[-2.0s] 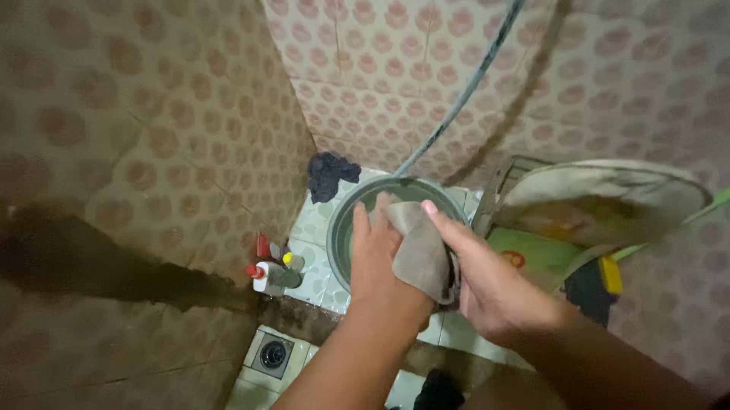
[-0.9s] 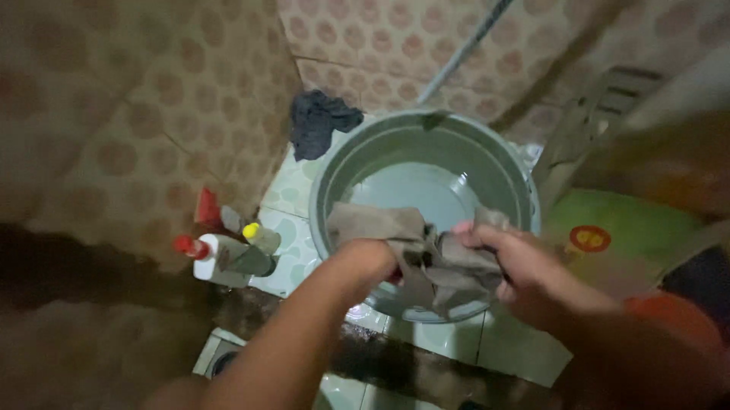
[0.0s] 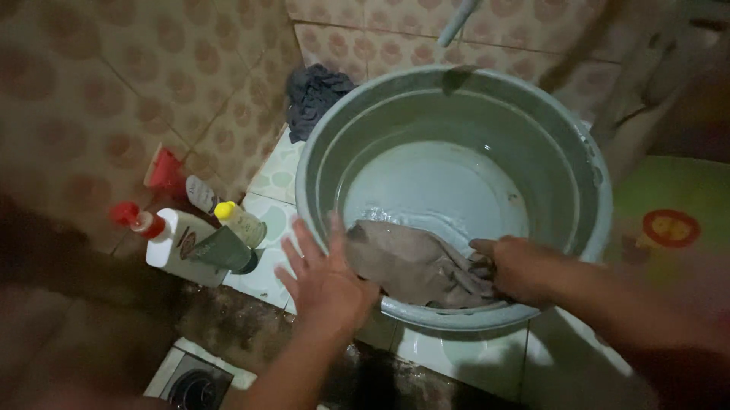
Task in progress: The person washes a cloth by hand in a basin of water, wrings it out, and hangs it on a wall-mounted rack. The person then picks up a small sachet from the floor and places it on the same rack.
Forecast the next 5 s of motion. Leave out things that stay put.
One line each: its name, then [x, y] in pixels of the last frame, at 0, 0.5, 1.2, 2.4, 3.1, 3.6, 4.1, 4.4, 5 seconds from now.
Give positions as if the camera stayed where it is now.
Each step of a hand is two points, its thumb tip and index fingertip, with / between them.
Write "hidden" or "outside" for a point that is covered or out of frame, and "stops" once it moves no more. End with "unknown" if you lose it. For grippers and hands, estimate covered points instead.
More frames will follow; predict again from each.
grey-brown cloth: [420, 265] [405, 259] [430, 240] [400, 246] [457, 292] [500, 264] [404, 283] [442, 296] [482, 255]
left hand: [375, 296]/[345, 242] [365, 263]/[299, 229] [357, 253]/[291, 220] [331, 243]/[286, 218] [334, 244]/[285, 212] [339, 238]/[290, 206] [326, 223]/[284, 190] [332, 220]/[283, 190] [367, 254]/[304, 236]
right hand: [495, 281]/[475, 249] [465, 285]/[481, 290] [515, 218]/[502, 193] [407, 266]/[424, 264] [468, 284]/[466, 298] [482, 257]/[489, 256] [394, 262]/[407, 283] [454, 290]/[468, 303] [498, 279]/[495, 257]

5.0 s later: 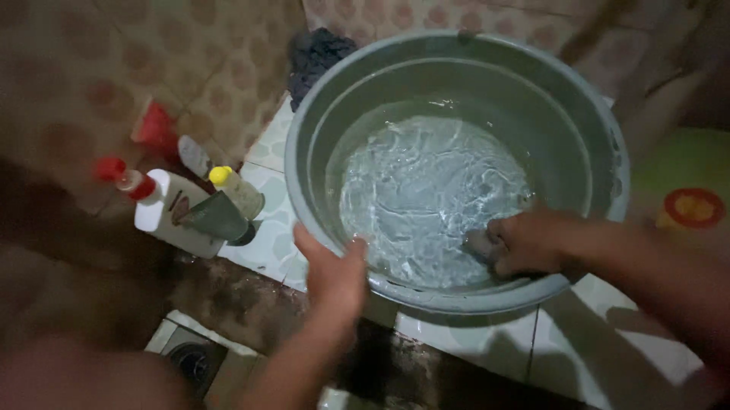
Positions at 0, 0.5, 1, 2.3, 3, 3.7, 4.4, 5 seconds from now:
grey-brown cloth: [484, 246] [441, 284] [428, 282] [402, 275] [481, 246] [386, 258] [451, 281] [491, 235]
grey-green plastic basin: [456, 172] [455, 182] [445, 178] [445, 176] [440, 172] [440, 170] [442, 183] [447, 173]
left hand: [361, 242]/[295, 222] [353, 264]/[287, 234] [323, 234]/[271, 198] [324, 224]/[267, 192] [362, 259]/[305, 252] [306, 197]/[279, 179] [339, 262]/[278, 233] [326, 240]/[270, 209]
right hand: [500, 271]/[498, 249] [440, 283]/[434, 295] [443, 299]/[443, 293] [413, 287]/[422, 291] [484, 253]/[506, 246] [379, 264]/[399, 261] [458, 293]/[442, 280] [494, 250]/[499, 241]

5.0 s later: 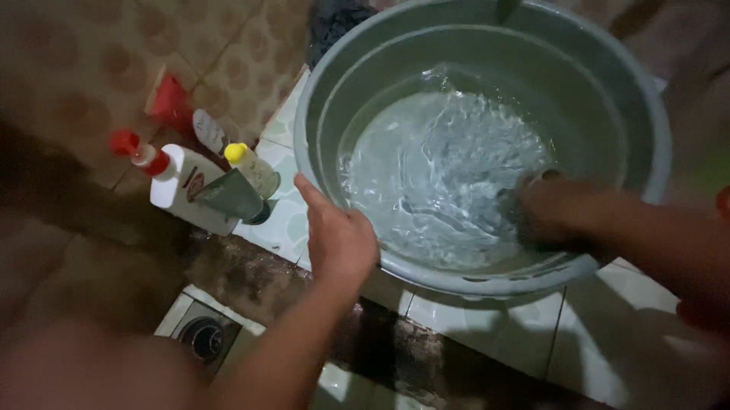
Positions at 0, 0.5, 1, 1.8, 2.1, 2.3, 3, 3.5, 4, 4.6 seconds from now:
grey-brown cloth: [522, 212] [416, 242] [442, 246] [476, 234] [445, 250] [412, 240] [499, 203] [472, 256] [412, 242] [510, 199]
grey-green plastic basin: [481, 142] [469, 141] [463, 139] [467, 143] [469, 148] [478, 145] [474, 149] [480, 147] [474, 146] [468, 128]
left hand: [350, 211]/[291, 177] [327, 193]/[276, 149] [331, 188]/[270, 178] [341, 210]/[278, 178] [339, 203]/[278, 166] [340, 201]/[281, 162] [329, 204]/[273, 161] [326, 190]/[274, 143] [326, 185]/[274, 142] [341, 180]/[290, 186]
right hand: [525, 228]/[531, 219] [412, 250]/[413, 241] [462, 261]/[431, 244] [488, 253]/[493, 252] [447, 253]/[445, 252] [419, 234]/[403, 231] [522, 244]/[527, 229] [455, 246]/[467, 256] [418, 254]/[391, 235] [521, 216]/[527, 199]

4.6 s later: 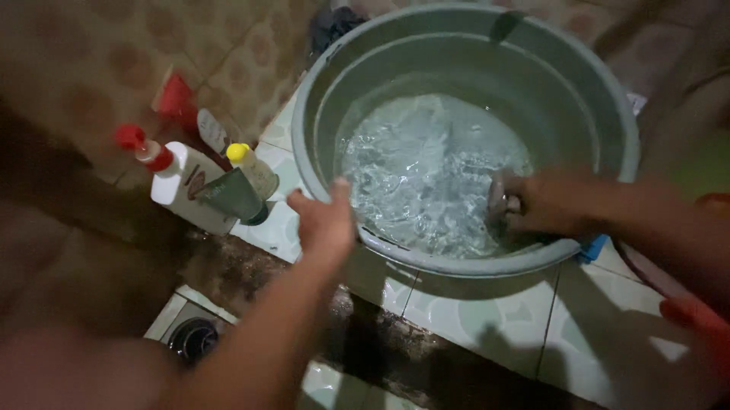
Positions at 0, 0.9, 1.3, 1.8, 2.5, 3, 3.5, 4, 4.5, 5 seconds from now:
grey-brown cloth: [504, 207] [401, 240] [472, 243] [488, 224] [380, 217] [454, 259] [486, 233] [374, 223] [454, 234] [460, 254]
grey-green plastic basin: [465, 139] [462, 144] [469, 149] [470, 144] [466, 145] [475, 149] [477, 149] [456, 149] [450, 134] [461, 151]
left hand: [343, 185]/[293, 190] [363, 218]/[308, 197] [362, 230]/[300, 196] [341, 186]/[292, 160] [360, 223]/[300, 204] [367, 228]/[302, 202] [334, 192]/[282, 154] [309, 174]/[266, 145] [374, 223]/[286, 202] [350, 225]/[281, 187]
right hand: [514, 224]/[520, 208] [394, 239]/[369, 230] [490, 256]/[508, 258] [478, 249]/[502, 252] [390, 245]/[382, 205] [480, 267]/[482, 275] [487, 238]/[499, 237] [384, 228]/[360, 205] [450, 224]/[452, 229] [460, 245]/[478, 257]

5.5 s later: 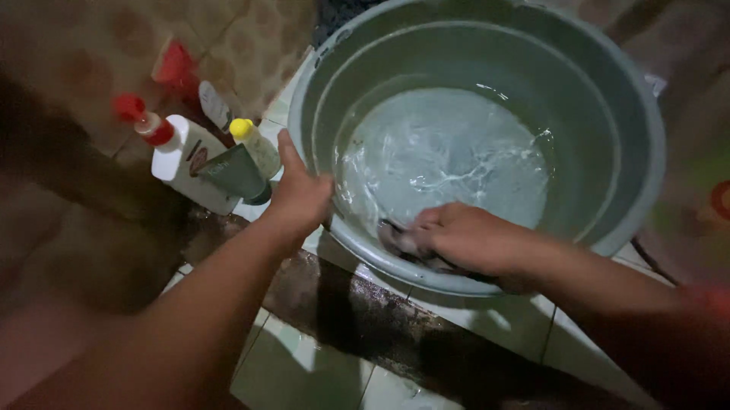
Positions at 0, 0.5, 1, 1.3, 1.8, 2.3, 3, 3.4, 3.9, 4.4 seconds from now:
grey-brown cloth: [413, 244] [388, 233] [510, 235] [516, 227] [408, 248] [548, 192] [445, 261] [497, 252] [529, 165] [492, 208]
grey-green plastic basin: [476, 142] [486, 147] [488, 147] [489, 151] [477, 148] [491, 129] [488, 150] [484, 147] [482, 141] [480, 138]
left hand: [330, 178]/[277, 130] [326, 171]/[282, 134] [319, 170]/[280, 135] [323, 170]/[281, 133] [322, 168]/[268, 147] [397, 230]/[292, 190] [345, 204]/[276, 142] [345, 209]/[274, 143] [339, 207]/[267, 143] [337, 205]/[267, 142]
right hand: [406, 242]/[407, 248] [394, 232]/[370, 218] [525, 241]/[544, 248] [509, 233]/[525, 240] [416, 250]/[394, 229] [566, 209]/[575, 223] [446, 256]/[441, 265] [508, 250]/[525, 275] [577, 200]/[559, 164] [482, 251]/[487, 242]

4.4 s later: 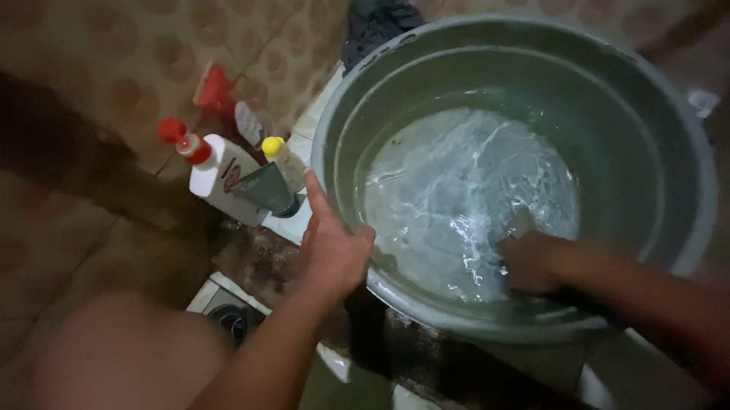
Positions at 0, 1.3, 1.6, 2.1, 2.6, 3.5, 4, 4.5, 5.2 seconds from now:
grey-brown cloth: [518, 232] [531, 235] [542, 199] [495, 230] [503, 230] [606, 188] [593, 189] [537, 213] [457, 181]
grey-green plastic basin: [513, 177] [515, 193] [515, 193] [515, 193] [481, 176] [507, 161] [506, 161] [516, 159] [515, 166]
left hand: [368, 234]/[301, 174] [453, 192]/[469, 180] [412, 185]/[400, 159] [485, 184]/[511, 194] [544, 248]/[530, 232] [639, 135]/[671, 172] [648, 181]/[635, 217] [539, 274]/[520, 258] [443, 218]/[433, 185]
right hand: [509, 276]/[513, 265] [549, 164]/[543, 197] [592, 148]/[561, 153] [503, 228]/[483, 162] [620, 207]/[617, 215] [648, 207]/[646, 212] [650, 217]/[642, 208] [663, 207]/[654, 220] [668, 218]/[672, 221]

